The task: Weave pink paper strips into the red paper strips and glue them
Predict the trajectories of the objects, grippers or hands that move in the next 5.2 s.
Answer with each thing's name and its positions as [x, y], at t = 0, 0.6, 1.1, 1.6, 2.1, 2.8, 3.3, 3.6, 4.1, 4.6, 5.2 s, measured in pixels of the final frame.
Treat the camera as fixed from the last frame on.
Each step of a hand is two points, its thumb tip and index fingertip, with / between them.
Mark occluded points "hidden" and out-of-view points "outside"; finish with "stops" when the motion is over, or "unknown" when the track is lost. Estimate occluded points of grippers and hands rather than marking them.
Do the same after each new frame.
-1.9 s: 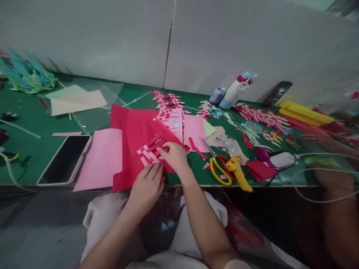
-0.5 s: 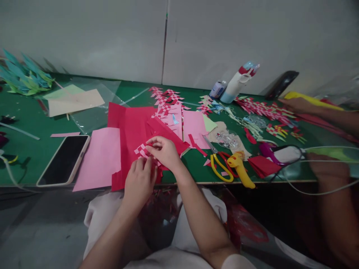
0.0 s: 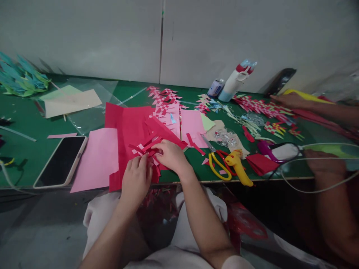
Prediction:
woven red and pink paper strips: [146, 151] [147, 154] [143, 156] [141, 154] [143, 152] [157, 142] [152, 152] [155, 155] [152, 153] [151, 154] [147, 156]
left hand: [150, 165]/[148, 155] [145, 166]/[143, 150] [134, 158]/[134, 146] [132, 158]/[132, 140] [137, 158]/[137, 139] [140, 153]/[137, 140] [116, 157]/[114, 145] [135, 163]/[138, 158] [156, 163]/[154, 158] [148, 159]/[140, 150] [128, 163]/[129, 158]
right hand: [158, 153]/[152, 149] [157, 153]/[155, 154] [151, 157]/[143, 156] [140, 163]/[145, 153] [151, 156]/[148, 154] [166, 141]/[169, 138] [156, 153]/[158, 154] [169, 151]/[167, 150] [163, 156]/[157, 153] [155, 160]/[153, 154] [155, 158]/[152, 155]

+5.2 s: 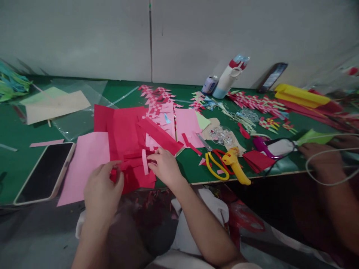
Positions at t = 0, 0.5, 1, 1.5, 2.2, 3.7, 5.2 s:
left hand: [120, 170]/[121, 164] [124, 167]/[125, 167] [126, 169]/[127, 160] [130, 161]/[125, 157] unknown

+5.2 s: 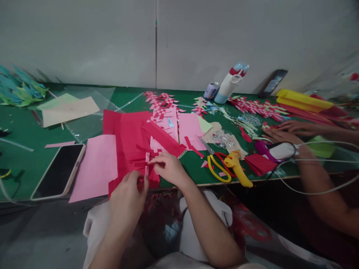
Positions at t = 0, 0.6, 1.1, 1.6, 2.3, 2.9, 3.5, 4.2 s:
woven red and pink paper strips: [148, 163] [150, 162] [153, 161] [152, 161] [158, 161] [157, 156] [154, 158] [151, 160]
left hand: [145, 178]/[142, 180] [149, 177]/[148, 176] [155, 178]/[155, 171] [157, 180]/[157, 171] [153, 152]/[158, 146] [155, 154]/[157, 141] [154, 156]/[147, 145] [152, 161]/[144, 146]
right hand: [156, 165]/[148, 163] [160, 161]/[154, 159] [162, 162]/[163, 159] [161, 161]/[163, 160] [164, 159]/[162, 157] [160, 158]/[163, 149] [157, 158]/[160, 164] [157, 157]/[157, 161]

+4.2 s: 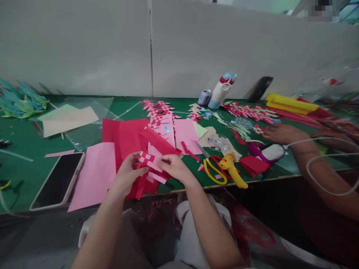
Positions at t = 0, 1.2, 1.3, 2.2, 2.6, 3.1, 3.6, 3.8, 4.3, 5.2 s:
woven red and pink paper strips: [149, 165] [150, 166] [150, 166] [145, 165] [144, 166] [141, 162] [136, 160] [137, 160] [134, 165] [136, 189]
left hand: [150, 166]/[142, 152] [152, 169]/[146, 155] [153, 170]/[147, 156] [145, 173]/[143, 170] [138, 170]/[139, 170] [135, 169]/[135, 167] [130, 166]/[129, 164] [132, 167]/[130, 166] [132, 173]/[130, 172] [133, 203]/[133, 198]
right hand: [155, 162]/[154, 166] [153, 168]/[158, 171] [153, 168]/[160, 172] [151, 170]/[154, 171] [150, 168]/[152, 169] [149, 168]/[152, 167] [148, 167]/[151, 167] [147, 169]/[148, 171] [149, 167]/[152, 166] [148, 198]/[150, 196]

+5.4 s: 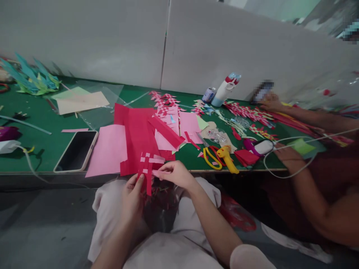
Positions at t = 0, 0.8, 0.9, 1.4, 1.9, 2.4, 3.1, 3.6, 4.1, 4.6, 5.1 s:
woven red and pink paper strips: [148, 165] [152, 172] [152, 172] [152, 171] [153, 177] [155, 177] [156, 177] [155, 178] [156, 178] [155, 182] [156, 185]
left hand: [147, 174]/[145, 173] [158, 182]/[160, 181] [159, 182]/[161, 181] [156, 182]/[159, 181] [153, 184]/[160, 186] [162, 187]/[165, 189] [164, 188]/[168, 193] [164, 187]/[168, 192] [164, 188]/[168, 192] [161, 185]/[164, 188] [161, 191]/[165, 194]
right hand: [155, 174]/[157, 175] [160, 172]/[161, 176] [160, 171]/[161, 175] [162, 168]/[163, 172] [159, 176]/[163, 181] [163, 175]/[168, 182] [160, 176]/[167, 183] [160, 175]/[166, 184] [162, 173]/[166, 183] [159, 177]/[164, 184] [169, 172]/[169, 178]

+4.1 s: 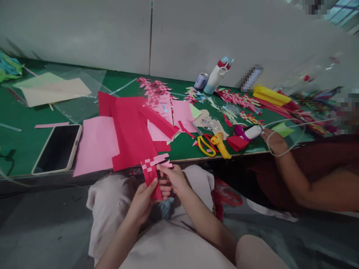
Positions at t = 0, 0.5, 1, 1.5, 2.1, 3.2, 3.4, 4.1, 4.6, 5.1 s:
woven red and pink paper strips: [151, 170] [151, 174] [152, 177] [151, 173] [155, 180] [155, 184] [155, 184] [155, 185] [154, 181] [151, 177]
left hand: [161, 179]/[166, 182] [158, 177]/[161, 179] [159, 182]/[162, 185] [156, 177]/[155, 177] [159, 183]/[159, 184] [159, 179]/[157, 177] [158, 178]/[157, 175] [155, 175]/[155, 177] [158, 180]/[159, 181] [155, 181]/[155, 178]
right hand: [157, 165]/[163, 174] [155, 169]/[160, 175] [165, 163]/[166, 169] [166, 165]/[168, 170] [162, 170]/[162, 171] [157, 174]/[161, 175] [158, 174]/[161, 175] [160, 174]/[160, 177] [158, 170]/[161, 174] [161, 165]/[161, 172]

